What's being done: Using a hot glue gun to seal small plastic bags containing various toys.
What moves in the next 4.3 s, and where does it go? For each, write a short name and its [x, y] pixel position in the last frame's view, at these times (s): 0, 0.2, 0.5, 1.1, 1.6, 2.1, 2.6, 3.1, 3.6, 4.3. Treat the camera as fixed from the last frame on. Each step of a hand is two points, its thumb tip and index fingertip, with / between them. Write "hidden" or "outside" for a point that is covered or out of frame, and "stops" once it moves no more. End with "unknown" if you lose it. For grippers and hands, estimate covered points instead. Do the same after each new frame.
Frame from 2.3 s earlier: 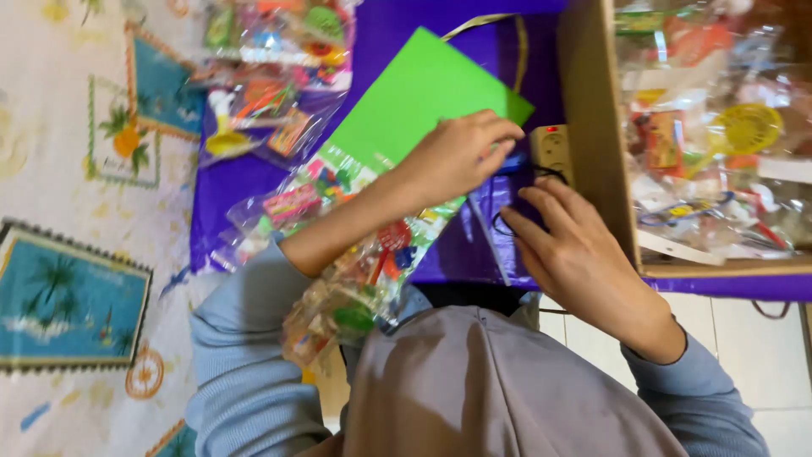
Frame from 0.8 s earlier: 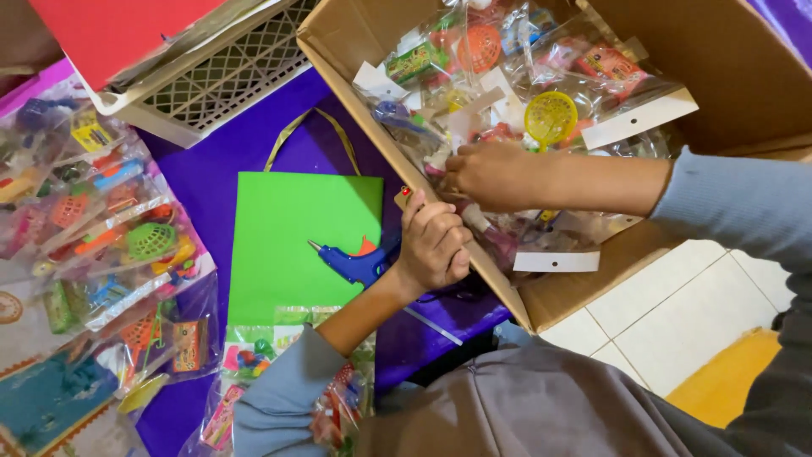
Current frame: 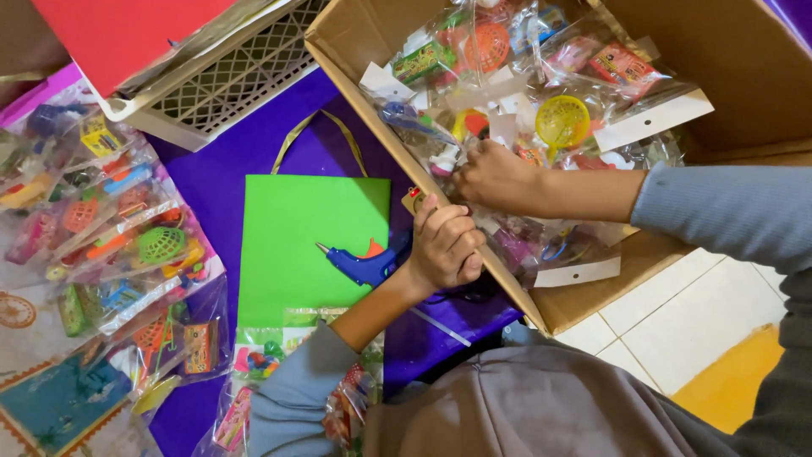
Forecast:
clear toy bag with white header and red, white and yellow toy: [488, 131] [492, 125] [484, 127] [491, 118] [484, 214] [385, 400] [270, 407] [266, 392] [265, 379] [225, 402]
left hand: [480, 259]/[479, 240] [480, 258]/[479, 239] [477, 257]/[478, 237] [481, 260]/[481, 239] [419, 292]/[412, 258] [322, 408]/[328, 391] [236, 442]/[215, 386] [273, 415]/[252, 383] [274, 399]/[243, 370] [167, 388]/[174, 372]
right hand: [468, 186]/[469, 187] [475, 182]/[477, 177] [470, 185]/[462, 180] [470, 183]/[472, 173] [487, 219]/[499, 189] [427, 413]/[430, 377] [305, 416]/[294, 383] [300, 406]/[294, 369] [311, 390]/[296, 362] [400, 276]/[353, 259]

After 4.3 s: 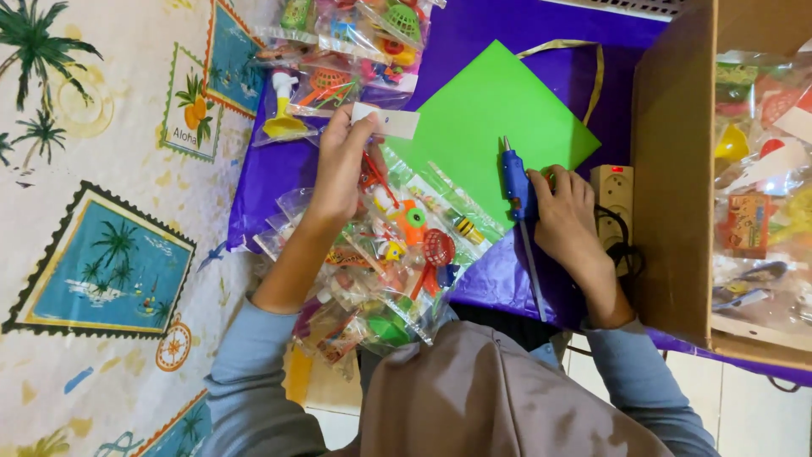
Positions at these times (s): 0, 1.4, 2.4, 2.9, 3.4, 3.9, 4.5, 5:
blue hot glue gun: [516, 182] [445, 149] [435, 144] stops
clear toy bag with white header and red, white and yellow toy: [383, 171] [373, 206] [364, 211] stops
left hand: [371, 115]/[374, 112] [409, 179]/[400, 168] [405, 193]/[397, 167] stops
right hand: [547, 219]/[533, 172] [434, 167]/[447, 166] [425, 160]/[440, 160] [424, 160]/[440, 163] [422, 158]/[440, 161] [423, 160]/[439, 161] [426, 159]/[443, 163] [429, 163]/[447, 166]

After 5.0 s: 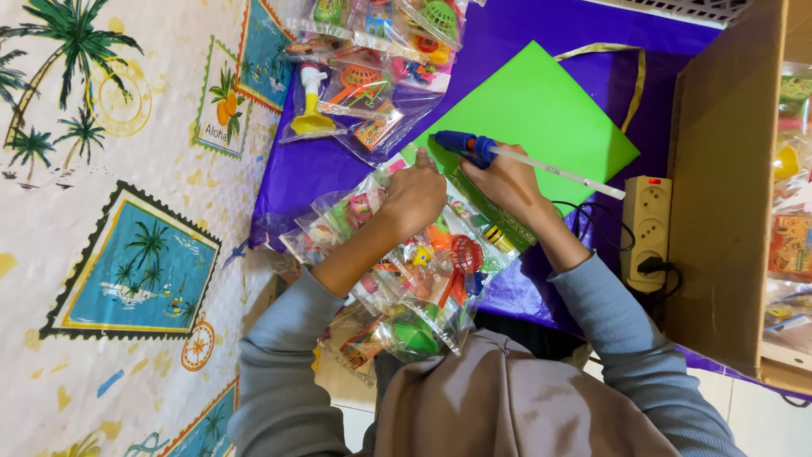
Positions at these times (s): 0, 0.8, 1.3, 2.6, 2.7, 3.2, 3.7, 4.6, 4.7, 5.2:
blue hot glue gun: [468, 147] [468, 145] [483, 138] [460, 130] [460, 130] [484, 125] [499, 139] [504, 145] [507, 142] [511, 144]
clear toy bag with white header and red, white and yellow toy: [393, 211] [395, 211] [392, 209] [409, 179] [409, 180] [417, 182] [417, 184] [417, 185] [417, 184] [401, 183]
left hand: [437, 198]/[425, 170] [432, 198]/[425, 175] [441, 199]/[426, 173] [416, 142]/[420, 125] [412, 147]/[420, 132] [419, 143]/[422, 136] [421, 142]/[423, 139] [419, 144]/[425, 144] [421, 146]/[423, 145] [450, 177]/[443, 171]
right hand: [460, 165]/[478, 169] [460, 164]/[477, 163] [471, 160]/[485, 161] [458, 156]/[465, 144] [460, 155]/[467, 144] [474, 147]/[485, 142] [484, 155]/[489, 160] [482, 157]/[482, 177] [489, 156]/[486, 175] [495, 153]/[488, 173]

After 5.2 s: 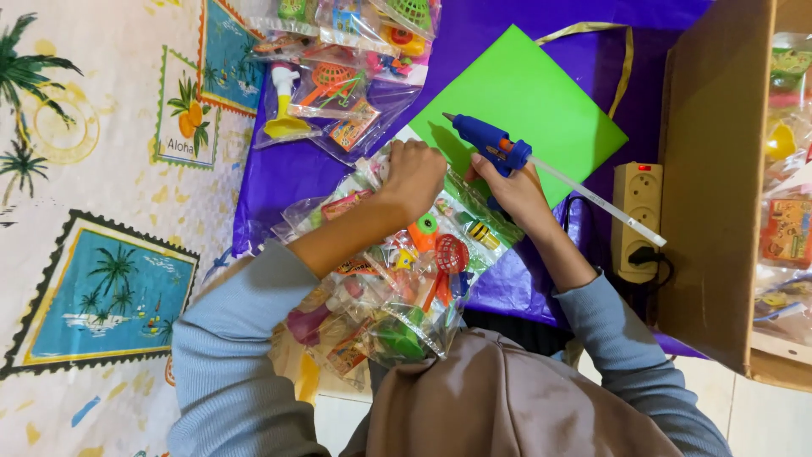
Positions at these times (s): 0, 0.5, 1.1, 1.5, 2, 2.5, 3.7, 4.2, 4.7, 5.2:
blue hot glue gun: [491, 141] [497, 153] [460, 154] [453, 151] [452, 153] [455, 155] [459, 156] [481, 147] [501, 163] [492, 167]
clear toy bag with white header and red, white and yellow toy: [384, 184] [387, 191] [376, 172] [374, 171] [374, 173] [375, 173] [378, 178] [388, 183] stops
left hand: [434, 176]/[426, 170] [424, 155]/[417, 161] [406, 120]/[401, 130] [405, 117]/[401, 127] [406, 120]/[402, 130] [406, 120]/[402, 129] [410, 124]/[405, 128] [423, 141]/[418, 144] [434, 187]/[415, 141] [436, 189]/[415, 143]
right hand: [475, 152]/[470, 172] [477, 166]/[483, 191] [444, 169]/[460, 174] [441, 167]/[459, 171] [445, 169]/[465, 178] [443, 169]/[466, 181] [450, 175]/[469, 180] [463, 167]/[479, 155] [475, 172]/[504, 188] [462, 176]/[491, 193]

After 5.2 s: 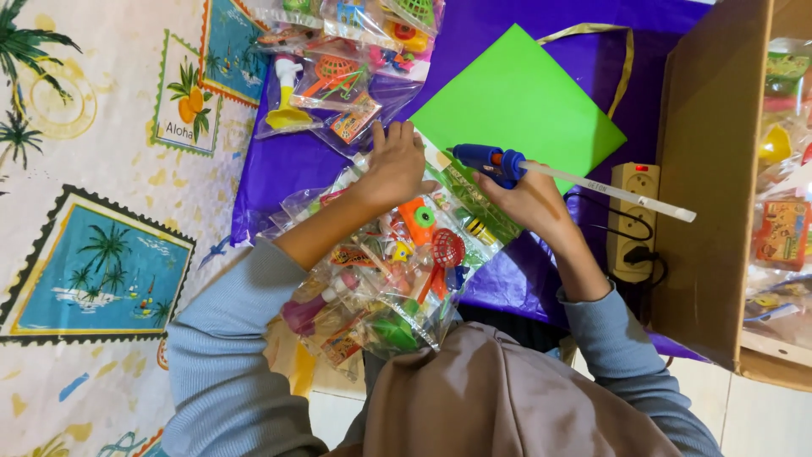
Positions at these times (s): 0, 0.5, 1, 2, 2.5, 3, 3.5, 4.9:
blue hot glue gun: [490, 163] [485, 162] [492, 160] [493, 164] [465, 164] [465, 163] [467, 162] [505, 167]
left hand: [435, 185]/[415, 140] [434, 189]/[414, 140] [434, 181]/[418, 142] [420, 165]/[414, 158] [416, 143]/[417, 147] [418, 144]/[419, 149] [419, 145]/[420, 149] [438, 173]/[424, 153]
right hand: [460, 171]/[488, 189] [462, 171]/[478, 195] [470, 170]/[481, 196] [468, 182]/[485, 188] [449, 181]/[470, 179] [449, 180]/[471, 181] [450, 178]/[474, 189] [483, 182]/[506, 183]

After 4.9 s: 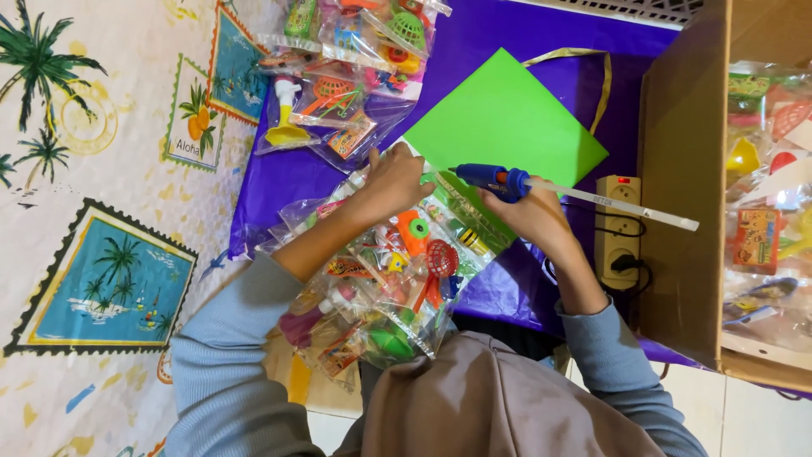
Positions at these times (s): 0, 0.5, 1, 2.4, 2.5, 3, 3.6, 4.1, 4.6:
blue hot glue gun: [494, 180] [495, 186] [493, 186] [471, 183] [470, 183] [470, 184] [472, 185] [474, 187] [479, 197]
left hand: [431, 187]/[417, 168] [432, 201]/[422, 168] [430, 194]/[423, 184] [418, 169]/[419, 171] [418, 168]/[419, 170] [419, 170]/[419, 173] [420, 170]/[419, 174] [422, 172]/[420, 175] [422, 189]/[420, 188]
right hand: [474, 195]/[495, 196] [473, 201]/[490, 195] [476, 200]/[491, 193] [457, 199]/[471, 197] [456, 199]/[471, 199] [456, 200]/[474, 208] [459, 199]/[479, 211] [458, 201]/[478, 215] [463, 211]/[481, 215]

